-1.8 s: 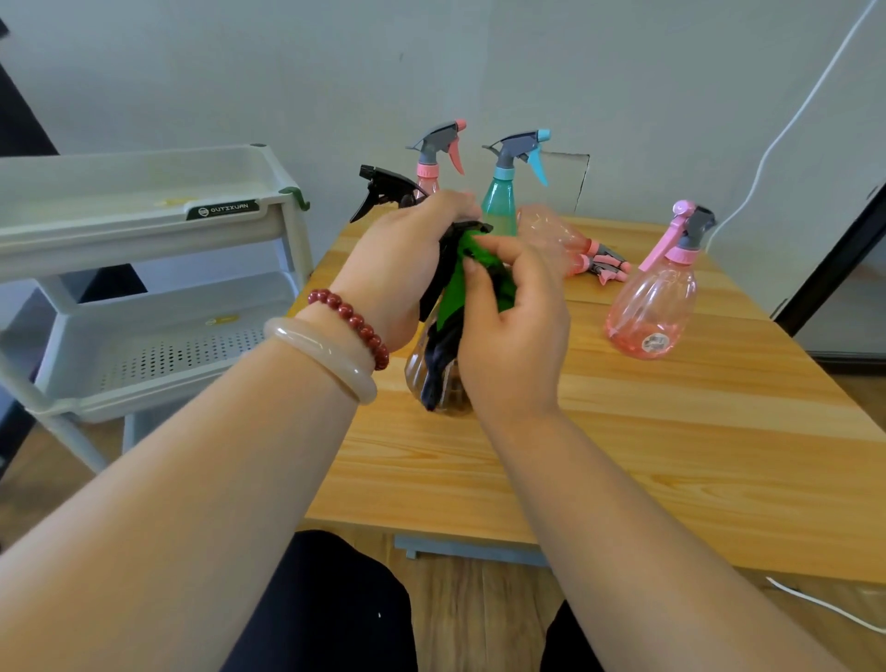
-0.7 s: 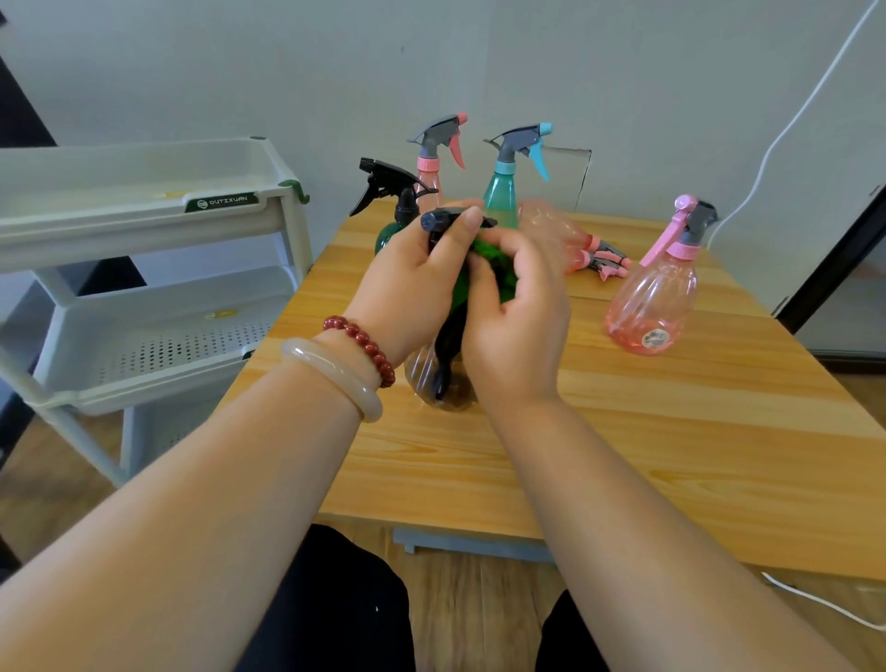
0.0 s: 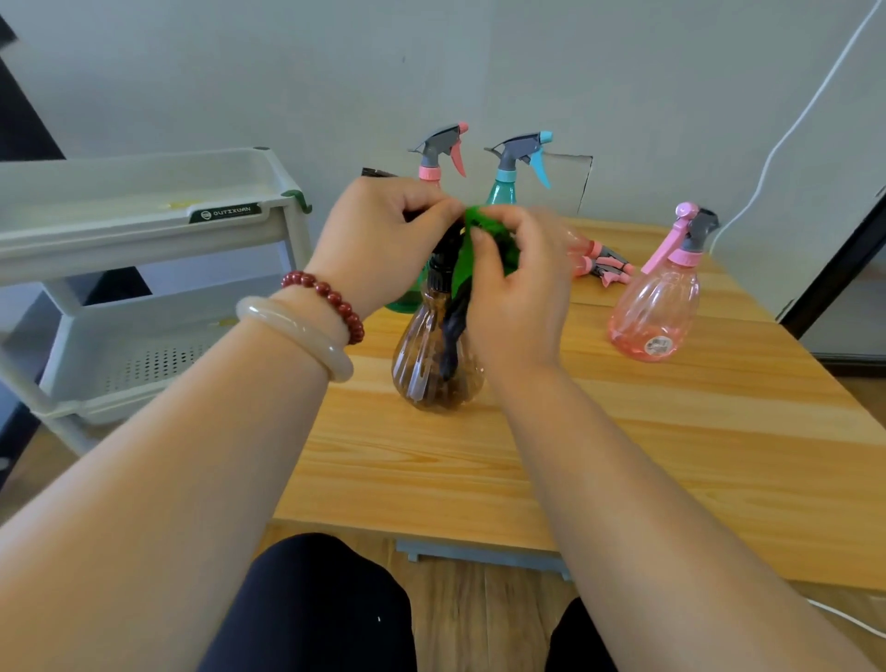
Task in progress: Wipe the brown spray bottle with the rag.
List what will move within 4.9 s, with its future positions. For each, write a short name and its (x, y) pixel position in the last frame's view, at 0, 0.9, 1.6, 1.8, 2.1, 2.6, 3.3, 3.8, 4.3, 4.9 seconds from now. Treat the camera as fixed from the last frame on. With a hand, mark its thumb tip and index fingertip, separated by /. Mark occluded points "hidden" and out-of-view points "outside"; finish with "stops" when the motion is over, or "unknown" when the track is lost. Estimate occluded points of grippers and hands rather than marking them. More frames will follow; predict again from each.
brown spray bottle: (435, 316) (431, 320) (428, 316) (430, 313) (426, 309) (435, 308) (447, 310) (452, 310) (450, 314) (451, 320)
green and black rag: (468, 270) (460, 295) (456, 298) (458, 326) (456, 315) (460, 314) (467, 315) (473, 314) (490, 308) (486, 321)
left hand: (455, 197)/(470, 212) (460, 199)/(462, 197) (444, 223)/(443, 250) (445, 227)/(445, 250) (428, 269)/(431, 257) (434, 288)/(431, 261) (455, 295)/(443, 255) (454, 295)/(452, 260) (456, 300)/(447, 258) (460, 305)/(466, 282)
right hand: (486, 231)/(483, 218) (471, 265)/(467, 252) (468, 271)/(464, 256) (472, 302)/(465, 289) (463, 296)/(459, 283) (466, 287)/(463, 275) (479, 307)/(487, 270) (483, 296)/(487, 260) (505, 293)/(519, 256) (499, 305)/(502, 282)

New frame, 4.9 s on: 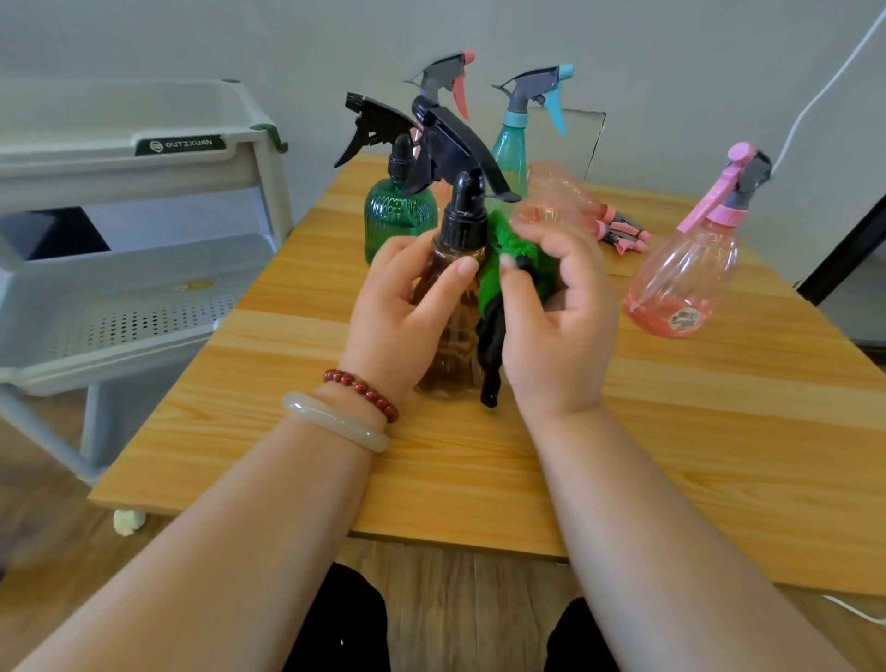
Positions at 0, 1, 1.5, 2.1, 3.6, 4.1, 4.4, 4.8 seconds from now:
green and black rag: (498, 277) (497, 287) (513, 282) (492, 282) (498, 290) (495, 303) (485, 301) (494, 301)
left hand: (468, 255)/(475, 228) (461, 253)/(464, 219) (469, 261)/(440, 217) (460, 252)/(432, 212) (467, 259)/(462, 218) (446, 254)/(442, 213) (460, 255)/(450, 222) (464, 258)/(476, 237)
right hand: (515, 258)/(523, 227) (509, 270)/(499, 235) (522, 264)/(538, 229) (496, 251)/(489, 247) (502, 252)/(509, 224) (495, 264)/(501, 243) (489, 259)/(498, 235) (498, 255)/(505, 235)

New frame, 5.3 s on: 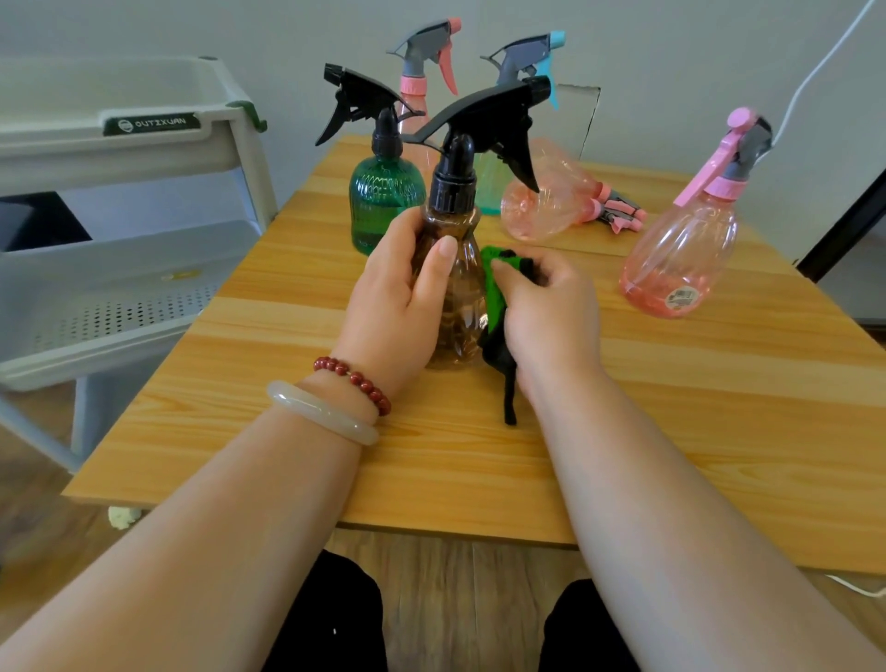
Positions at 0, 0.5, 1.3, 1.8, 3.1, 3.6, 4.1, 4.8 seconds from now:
brown spray bottle: (448, 242) (448, 243) (443, 245) (454, 252) (445, 254) (441, 251) (432, 249) (431, 245)
green and black rag: (497, 305) (492, 292) (490, 290) (503, 269) (497, 270) (490, 273) (479, 292) (486, 286)
left hand: (448, 239)/(457, 220) (451, 240)/(462, 222) (465, 252)/(444, 226) (463, 251)/(445, 213) (458, 252)/(457, 208) (449, 252)/(447, 204) (441, 244)/(424, 197) (433, 237)/(416, 192)
right hand: (495, 249)/(492, 243) (491, 240)/(488, 226) (482, 240)/(470, 239) (496, 225)/(492, 212) (491, 229)/(486, 215) (487, 230)/(481, 222) (472, 246)/(474, 231) (478, 244)/(482, 216)

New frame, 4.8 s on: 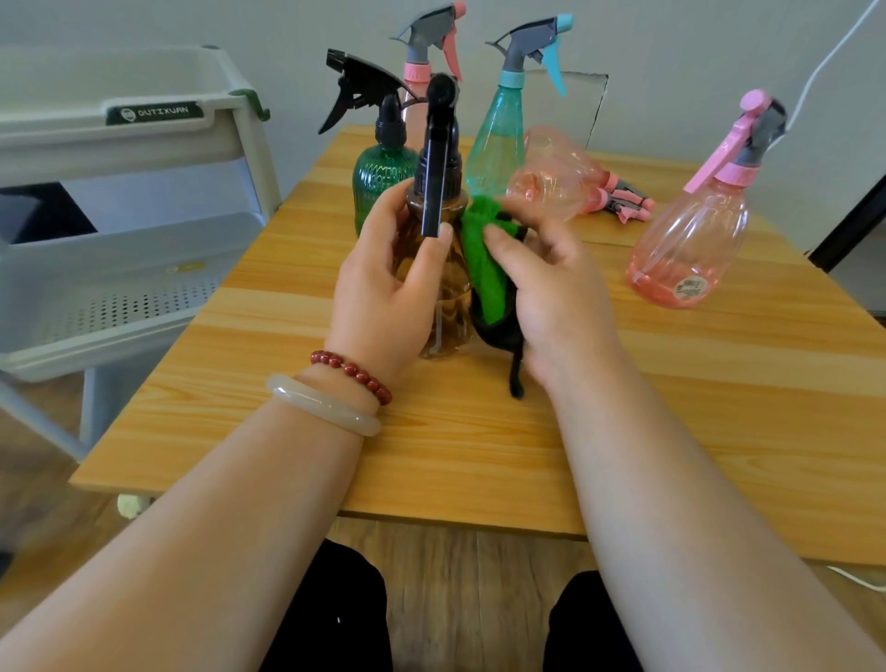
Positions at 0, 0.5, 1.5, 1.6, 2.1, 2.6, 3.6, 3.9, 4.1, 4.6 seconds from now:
green and black rag: (491, 274) (461, 269) (478, 289) (478, 288) (466, 283) (472, 273) (479, 309) (479, 294) (486, 297) (485, 275)
left hand: (438, 225)/(421, 179) (433, 228)/(423, 178) (453, 225)/(448, 202) (455, 225)/(456, 201) (444, 221)/(437, 190) (447, 224)/(460, 213) (462, 230)/(447, 200) (444, 228)/(440, 198) (442, 229)/(450, 201) (451, 230)/(449, 199)
right hand: (484, 232)/(488, 203) (461, 228)/(472, 167) (499, 219)/(478, 204) (495, 222)/(471, 204) (484, 219)/(463, 189) (493, 217)/(470, 186) (491, 239)/(466, 276) (483, 230)/(468, 235) (492, 229)/(471, 231) (481, 226)/(478, 197)

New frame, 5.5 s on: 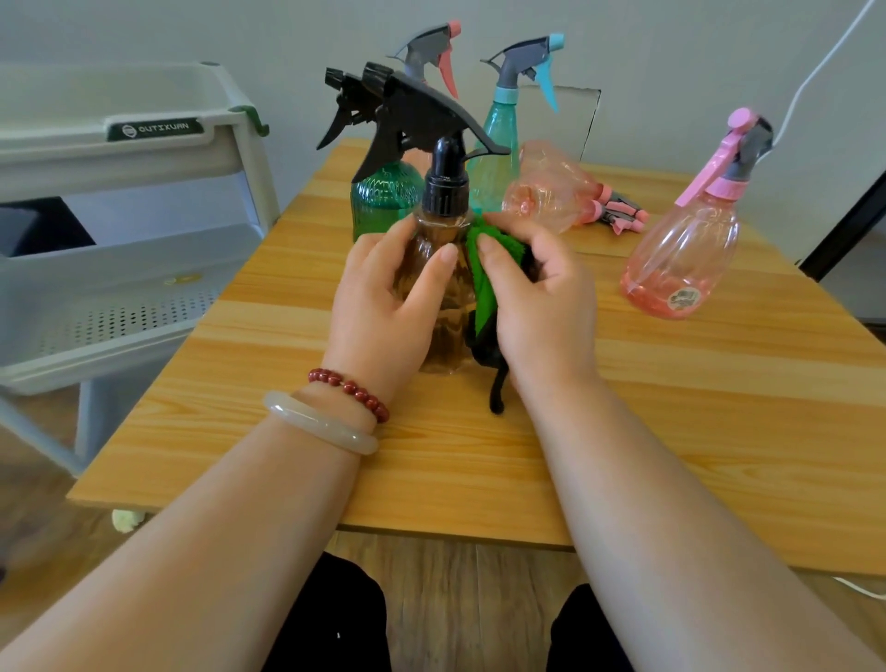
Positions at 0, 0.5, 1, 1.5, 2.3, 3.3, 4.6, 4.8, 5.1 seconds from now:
green and black rag: (486, 288) (492, 284) (495, 299) (504, 317) (501, 328) (497, 291) (508, 309) (509, 330) (512, 335)
left hand: (445, 247)/(441, 233) (474, 256)/(457, 220) (464, 270)/(439, 228) (485, 276)/(439, 226) (475, 273)/(436, 232) (482, 281)/(444, 227) (488, 294)/(440, 243) (482, 290)/(443, 241) (479, 292)/(448, 244)
right hand: (480, 237)/(479, 215) (481, 235)/(478, 209) (480, 248)/(470, 260) (484, 263)/(474, 272) (480, 276)/(473, 285) (488, 231)/(483, 226) (483, 244)/(479, 253) (490, 273)/(483, 283) (490, 278)/(483, 294)

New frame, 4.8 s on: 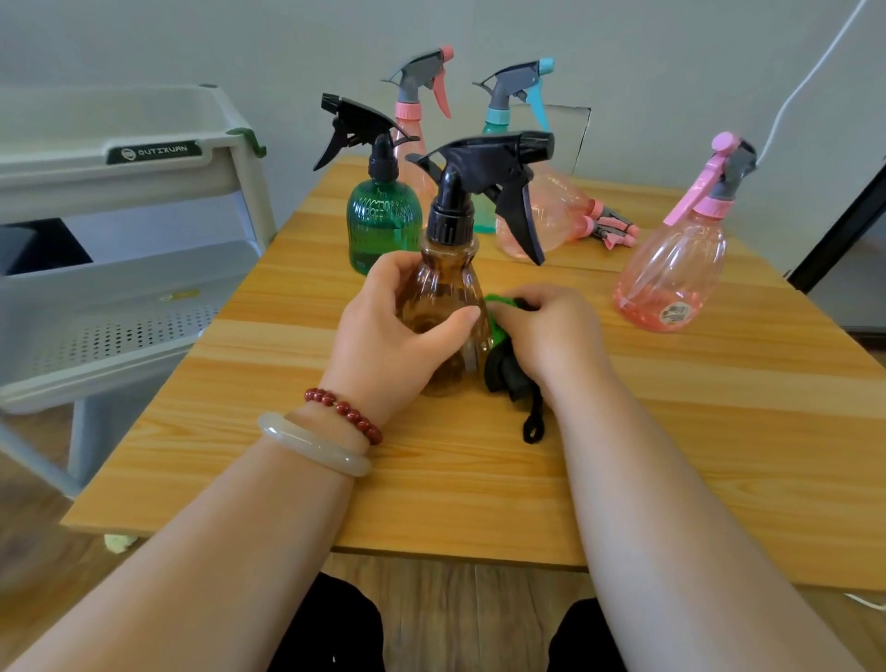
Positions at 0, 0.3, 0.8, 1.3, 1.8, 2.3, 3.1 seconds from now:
green and black rag: (504, 346) (507, 352) (504, 344) (500, 312) (499, 314) (504, 350) (505, 323)
left hand: (477, 309)/(437, 261) (474, 311)/(442, 264) (488, 317)/(441, 250) (493, 320)/(440, 255) (481, 317)/(462, 271) (497, 326)/(450, 256) (478, 318)/(446, 249)
right hand: (484, 291)/(477, 301) (484, 296)/(477, 311) (487, 286)/(480, 298) (484, 256)/(477, 248) (480, 257)/(471, 254) (479, 293)/(468, 295) (488, 266)/(474, 264)

